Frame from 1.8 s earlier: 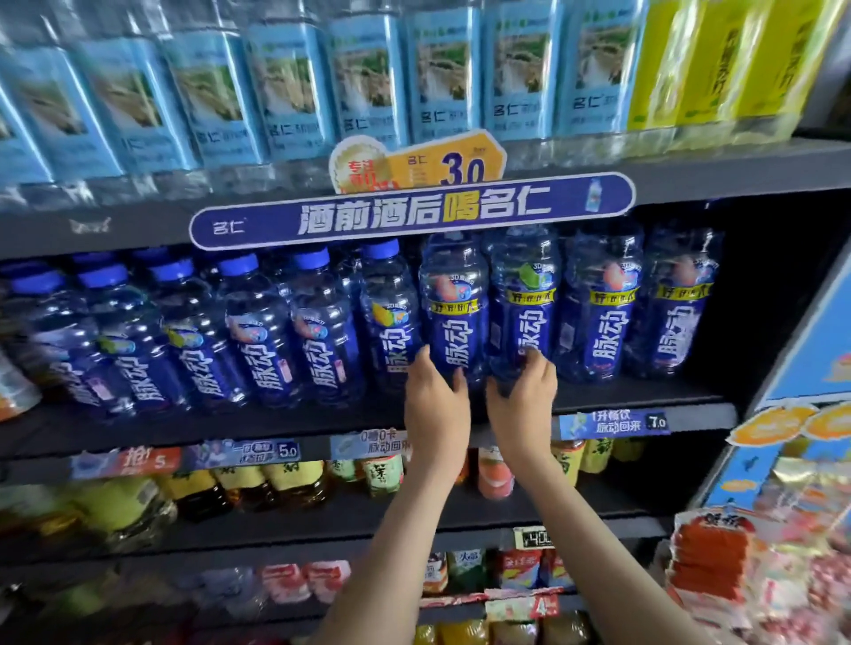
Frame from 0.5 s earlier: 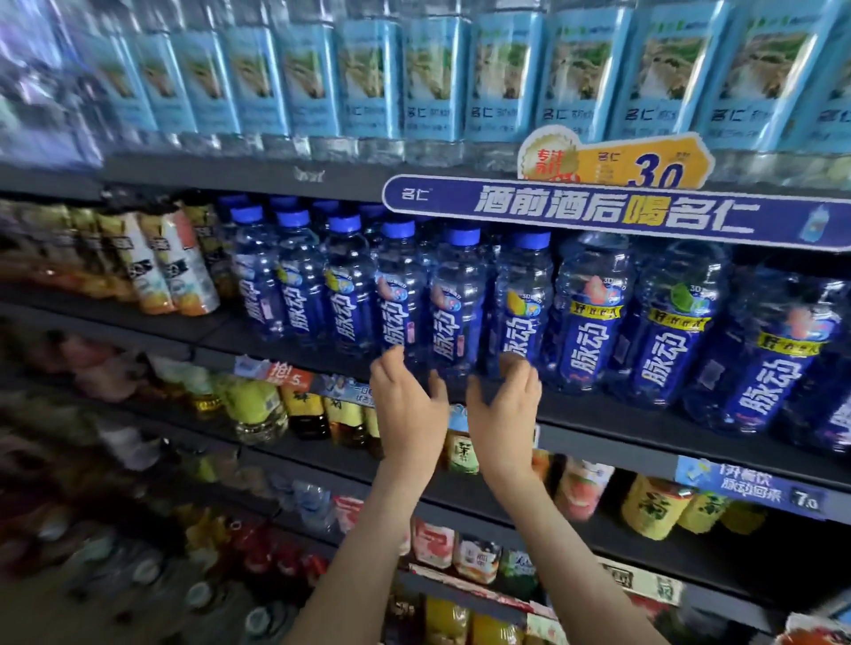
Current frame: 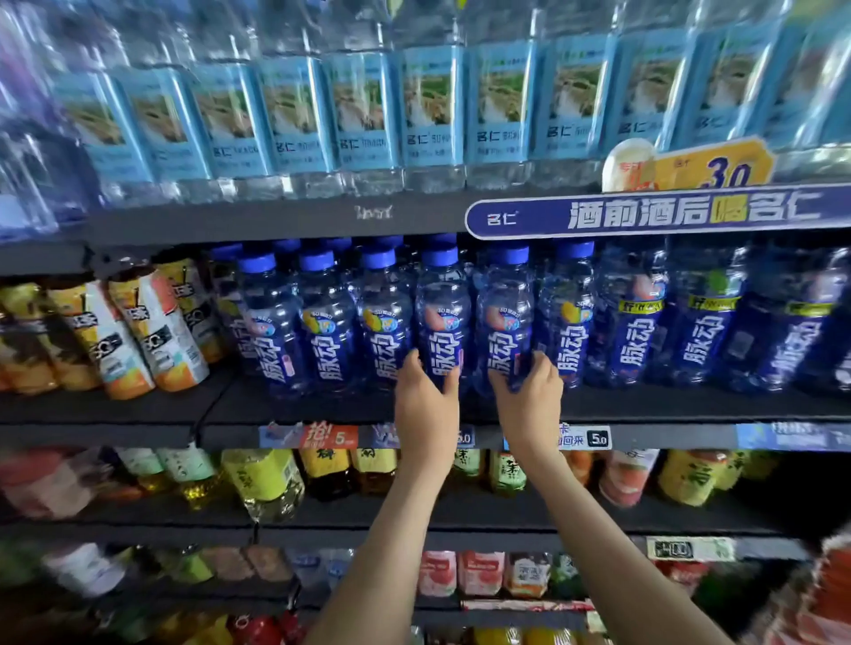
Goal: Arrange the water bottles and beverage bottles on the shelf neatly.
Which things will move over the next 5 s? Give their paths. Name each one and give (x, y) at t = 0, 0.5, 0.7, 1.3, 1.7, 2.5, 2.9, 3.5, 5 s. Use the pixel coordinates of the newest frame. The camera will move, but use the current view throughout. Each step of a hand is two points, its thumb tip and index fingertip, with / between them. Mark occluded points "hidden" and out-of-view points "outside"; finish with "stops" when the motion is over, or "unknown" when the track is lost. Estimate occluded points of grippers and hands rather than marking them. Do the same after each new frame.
white-label iced tea bottle: (104, 338) (104, 338) (104, 338) (104, 338) (104, 338) (147, 323) (146, 321) (171, 333) (171, 333)
white-label iced tea bottle: (160, 328) (160, 328) (160, 328) (160, 328) (160, 328) (167, 318) (158, 316) (82, 325) (82, 325)
left hand: (448, 362)/(410, 346) (469, 352)/(439, 348) (447, 362)/(420, 347) (178, 410)/(152, 401) (91, 371)/(74, 361) (148, 356)/(129, 350) (123, 352)/(103, 336) outside outside
right hand: (493, 367)/(530, 353) (499, 362)/(528, 353) (482, 377)/(519, 354) (235, 414)/(247, 391) (160, 356)/(192, 339) (158, 361)/(205, 348) (163, 362)/(207, 337) (59, 355)/(85, 339) (5, 381)/(35, 356)

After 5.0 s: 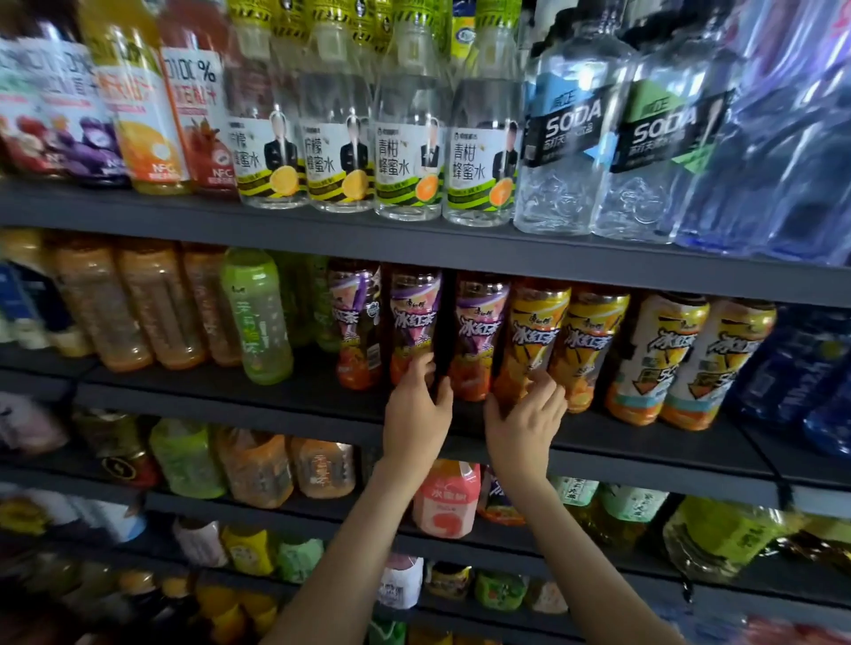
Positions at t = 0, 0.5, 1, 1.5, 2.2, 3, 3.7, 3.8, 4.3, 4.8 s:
orange jasmine tea bottle: (104, 306) (104, 306) (104, 306) (104, 306) (104, 306) (110, 300) (128, 302) (128, 298) (114, 300) (120, 303)
left hand: (447, 378)/(431, 352) (258, 372)/(243, 355) (203, 347)/(184, 326) (236, 345)/(196, 318) (215, 345)/(189, 318) (119, 336)/(96, 314) (131, 331)/(102, 311) (130, 328)/(103, 307) (103, 344)/(76, 315) outside
right hand: (488, 403)/(531, 379) (319, 370)/(335, 347) (239, 348)/(281, 333) (246, 342)/(289, 331) (246, 348)/(293, 329) (139, 331)/(189, 313) (137, 330)/(189, 321) (138, 327)/(189, 318) (149, 364)/(174, 345) (34, 352)/(69, 325)

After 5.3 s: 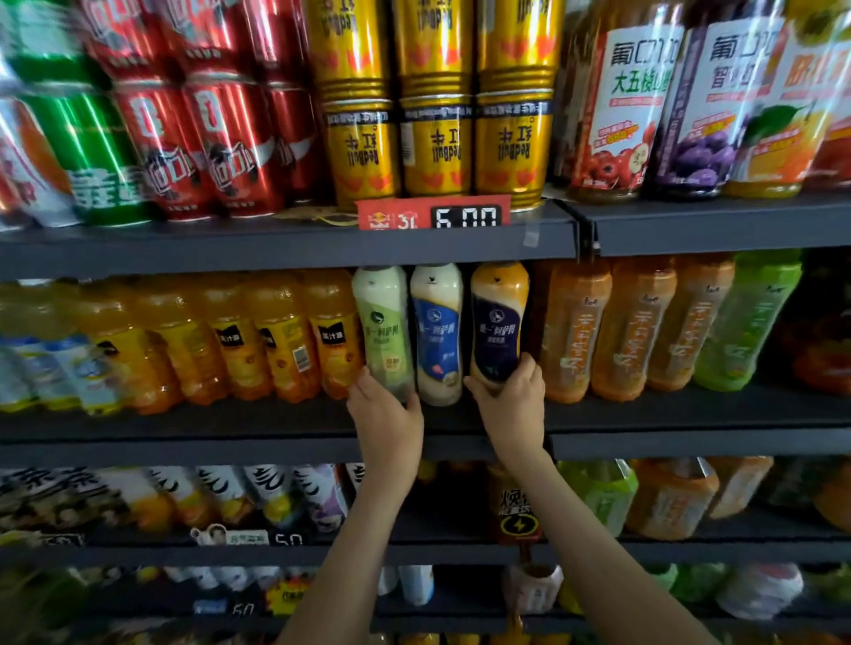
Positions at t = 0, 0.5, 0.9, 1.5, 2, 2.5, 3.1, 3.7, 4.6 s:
left hand: (410, 387)/(367, 368) (412, 385)/(363, 366) (418, 386)/(366, 362) (280, 429)/(250, 411) (277, 381)/(276, 357) (276, 385)/(277, 354) (154, 387)/(118, 367) (159, 386)/(127, 368) (185, 395)/(165, 355)
right hand: (466, 378)/(518, 353) (466, 373)/(515, 352) (464, 386)/(523, 354) (340, 429)/(353, 400) (295, 394)/(298, 354) (287, 395)/(311, 351) (193, 400)/(204, 364) (192, 400)/(212, 360) (215, 403)/(220, 365)

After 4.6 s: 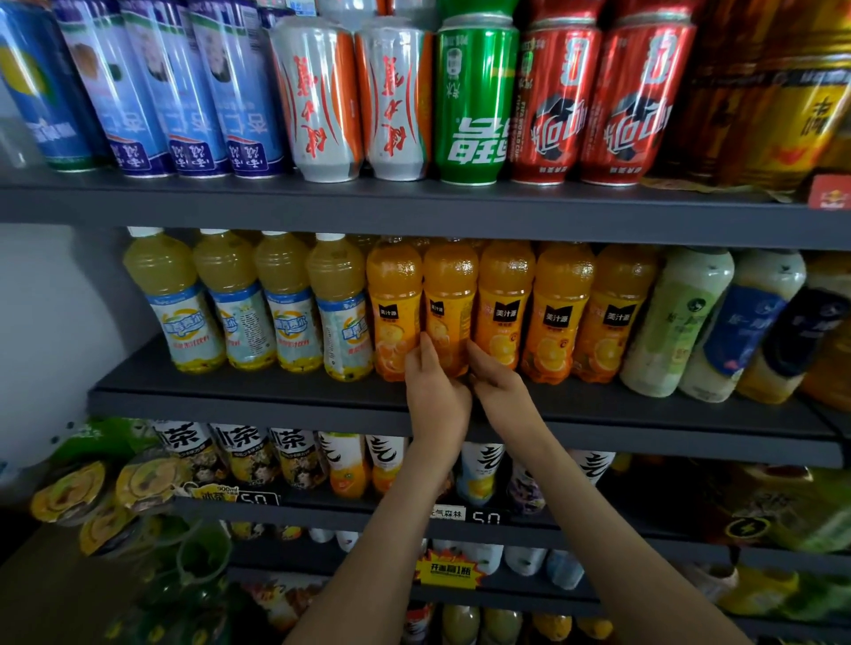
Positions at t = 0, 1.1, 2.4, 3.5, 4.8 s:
orange juice bottle: (395, 310) (395, 310) (395, 310) (387, 305) (345, 303)
left hand: (446, 371)/(419, 327) (462, 377)/(434, 335) (389, 369)/(369, 322) (387, 367)/(374, 313) (298, 357)/(268, 327)
right hand: (474, 382)/(466, 342) (473, 379)/(459, 344) (436, 360)/(463, 330) (420, 371)/(421, 332) (324, 352)/(372, 343)

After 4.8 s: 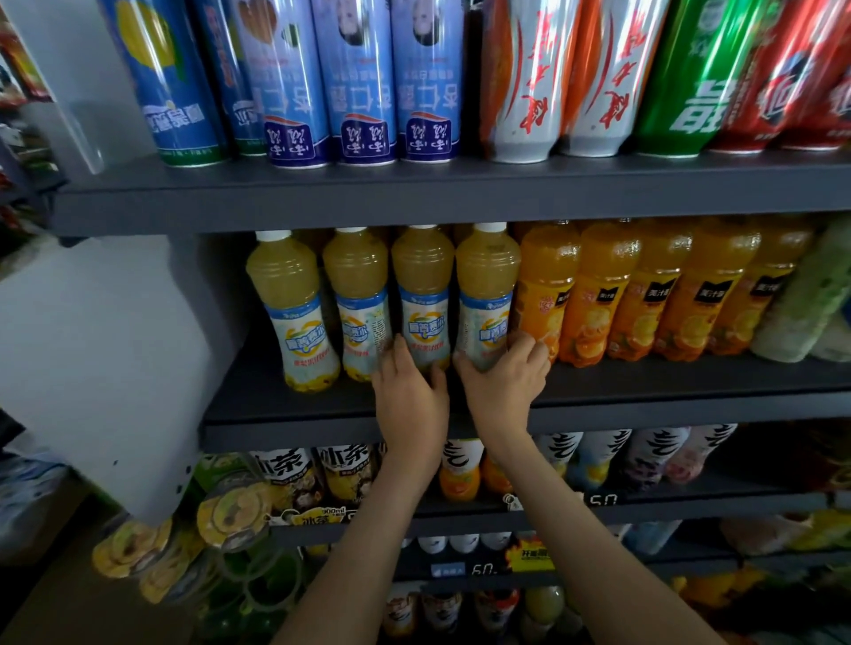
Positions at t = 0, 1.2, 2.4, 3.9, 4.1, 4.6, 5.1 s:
yellow drink bottle with blue label: (485, 303) (482, 302) (486, 302) (470, 291) (470, 291) (470, 291) hidden
left hand: (435, 361)/(392, 332) (442, 346)/(407, 343) (390, 348)/(343, 336) (433, 438)/(420, 412) (520, 466)/(504, 443) (789, 554)/(777, 543) outside/(835, 478)
right hand: (460, 353)/(511, 338) (478, 365)/(503, 341) (454, 363)/(463, 330) (477, 433)/(472, 418) (536, 461)/(535, 450) (832, 565)/(832, 560) outside

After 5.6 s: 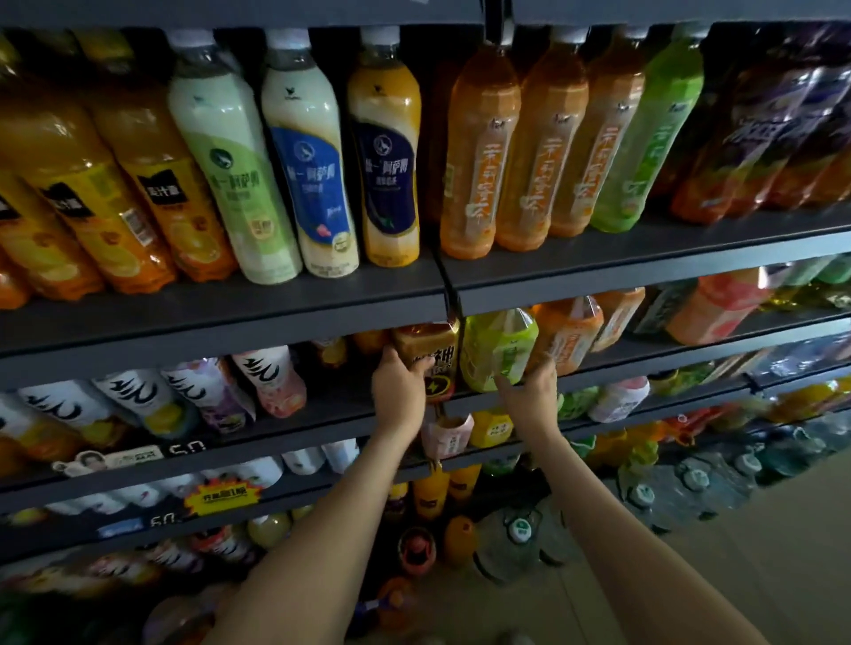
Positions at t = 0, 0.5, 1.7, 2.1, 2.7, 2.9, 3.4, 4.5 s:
large pink peach drink bottle: (718, 306) (718, 306) (718, 306) (718, 306) (718, 306) (718, 300) (733, 299) (790, 292)
left hand: (431, 357)/(406, 358) (438, 360)/(398, 365) (610, 353)/(601, 328) (640, 350)/(601, 314) (658, 347)/(619, 318) (690, 336)/(655, 314) (718, 339)/(699, 296) outside
right hand: (497, 374)/(534, 354) (480, 359)/(527, 338) (614, 325)/(622, 319) (617, 336)/(615, 310) (661, 342)/(642, 329) (722, 330)/(719, 328) (711, 306)/(744, 295) outside

